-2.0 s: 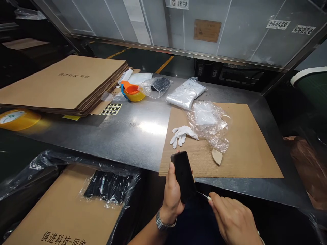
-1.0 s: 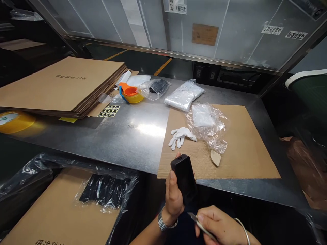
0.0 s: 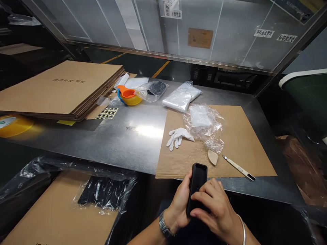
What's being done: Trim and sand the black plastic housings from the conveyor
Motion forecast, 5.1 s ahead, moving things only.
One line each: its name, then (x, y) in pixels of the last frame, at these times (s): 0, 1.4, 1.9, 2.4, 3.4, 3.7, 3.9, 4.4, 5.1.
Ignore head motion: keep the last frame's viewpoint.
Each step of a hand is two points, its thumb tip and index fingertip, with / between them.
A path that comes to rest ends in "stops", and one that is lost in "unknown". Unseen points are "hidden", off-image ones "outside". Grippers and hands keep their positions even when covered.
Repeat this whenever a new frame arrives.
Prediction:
black plastic housing: (197, 188) (197, 192) (200, 197) (201, 153) (202, 154) (202, 154) (202, 154) (202, 154) (201, 159)
small clear plastic bag: hidden hidden hidden hidden (211, 140) (214, 146) (214, 149) (215, 157) (202, 150)
left hand: (194, 171)/(202, 181) (190, 174)/(200, 179) (196, 175)/(211, 187) (201, 150)/(201, 149) (207, 136)/(210, 141) (207, 144)/(210, 146) (206, 149)/(208, 147) (213, 158)/(211, 162) (194, 156)/(200, 154)
right hand: (190, 216)/(190, 202) (202, 194)/(200, 181) (209, 165)/(208, 177) (214, 133)/(213, 133) (211, 145)/(208, 146) (225, 146)/(212, 150) (218, 148)/(210, 152) (208, 163)/(214, 168) (202, 159)/(204, 164)

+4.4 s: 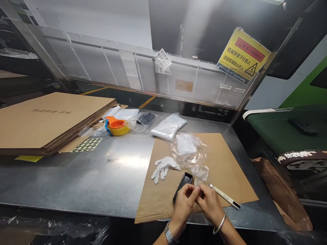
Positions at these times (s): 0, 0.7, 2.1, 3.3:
black plastic housing: (182, 186) (184, 189) (181, 214) (216, 207)
small clear plastic bag: (198, 185) (187, 179) (176, 189) (211, 199)
left hand: (196, 187)/(195, 192) (179, 187)/(185, 184) (178, 205)/(180, 207) (205, 191)/(208, 193)
right hand: (193, 193)/(199, 198) (187, 189)/(188, 194) (188, 213)/(184, 216) (222, 191)/(213, 199)

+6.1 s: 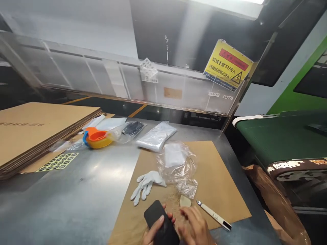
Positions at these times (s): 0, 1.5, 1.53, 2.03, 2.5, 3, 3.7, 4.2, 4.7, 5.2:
black plastic housing: (161, 226) outside outside outside outside outside outside outside outside outside
beige sanding block: (185, 202) outside outside outside outside outside outside outside (182, 207) (185, 210)
left hand: (165, 219)/(163, 206) outside outside outside (139, 228)/(154, 223) (153, 243)/(173, 234) (156, 227)/(169, 223) (140, 225)/(152, 239) outside outside
right hand: (179, 222)/(177, 211) outside outside outside outside outside outside outside (180, 212)/(179, 201) outside

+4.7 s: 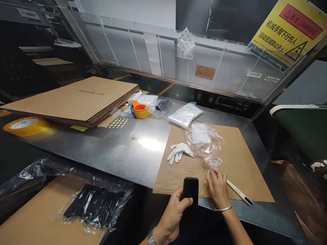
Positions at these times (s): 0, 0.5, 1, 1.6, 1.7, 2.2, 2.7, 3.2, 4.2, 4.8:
black plastic housing: (190, 202) (196, 220) (197, 220) (198, 220) (198, 220) (188, 202) (178, 188) (175, 187) stops
cream-handled utility knife: (237, 191) (237, 191) (237, 191) (237, 191) (237, 191) (234, 186) (216, 204) (191, 230) stops
left hand: (195, 198)/(195, 192) (200, 223)/(206, 209) (199, 225)/(207, 210) (202, 226)/(209, 211) (202, 226)/(208, 209) (184, 183)/(199, 198) (170, 175)/(185, 180) (163, 176)/(183, 180) (162, 180)/(180, 185) (163, 179)/(180, 183)
right hand: (209, 178)/(208, 170) (208, 204)/(203, 199) (208, 205)/(203, 201) (209, 205)/(207, 206) (209, 205)/(206, 203) (225, 182)/(226, 180) (216, 204)/(213, 205) (186, 220)/outside (184, 225)/outside (185, 225)/outside

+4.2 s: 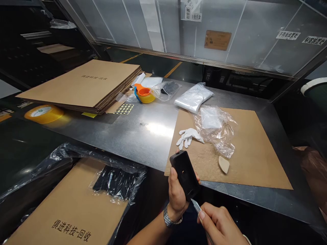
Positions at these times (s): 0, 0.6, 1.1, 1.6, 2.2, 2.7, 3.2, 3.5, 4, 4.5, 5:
black plastic housing: (185, 174) (186, 174) (181, 175) (171, 179) (171, 181) (175, 174) (185, 175) (186, 175) (188, 175) stops
cream-handled utility knife: (204, 218) (204, 218) (203, 218) (196, 211) (196, 212) (200, 204) (209, 202) (210, 204) (212, 202) stops
left hand: (173, 167)/(192, 173) (174, 167)/(192, 171) (167, 171)/(178, 157) (155, 182)/(152, 159) (158, 183)/(153, 163) (160, 172)/(169, 156) (175, 163)/(192, 166) (176, 163)/(194, 166) (179, 164)/(196, 170) (180, 162)/(197, 169) (183, 161)/(199, 171)
right hand: (197, 210)/(203, 231) (198, 210)/(204, 231) (195, 210)/(198, 229) (206, 213)/(197, 201) (206, 214)/(197, 202) (211, 211)/(203, 194) (213, 210)/(208, 192) (214, 210)/(210, 193) (218, 209)/(211, 194) (218, 206)/(214, 202) (219, 207)/(214, 202)

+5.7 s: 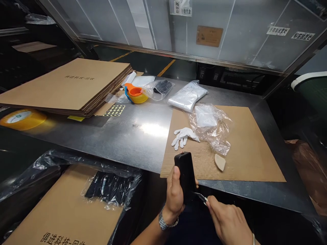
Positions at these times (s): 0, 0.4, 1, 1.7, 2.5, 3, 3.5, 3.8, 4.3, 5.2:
black plastic housing: (185, 176) (183, 177) (201, 187) (208, 207) (200, 189) (209, 203) (204, 200) (203, 197) (205, 195) (216, 177)
cream-handled utility knife: (206, 202) (206, 230) (206, 203) (222, 182) (215, 203) (228, 184) (248, 168) (248, 158) (248, 162) (240, 197)
left hand: (177, 166)/(190, 162) (173, 165)/(190, 166) (196, 170)/(206, 182) (201, 182)/(216, 196) (194, 173)/(201, 181) (203, 181)/(214, 194) (201, 177)/(216, 201) (200, 175)/(216, 196) (205, 176)/(213, 184) (197, 169)/(195, 156)
right hand: (209, 204)/(210, 210) (201, 215)/(197, 238) (197, 206)/(208, 213) (213, 185)/(210, 173) (205, 209)/(207, 193) (216, 179)/(219, 192) (239, 166)/(237, 164) (246, 161)/(246, 157) (240, 160)/(241, 152) (224, 189)/(223, 180)

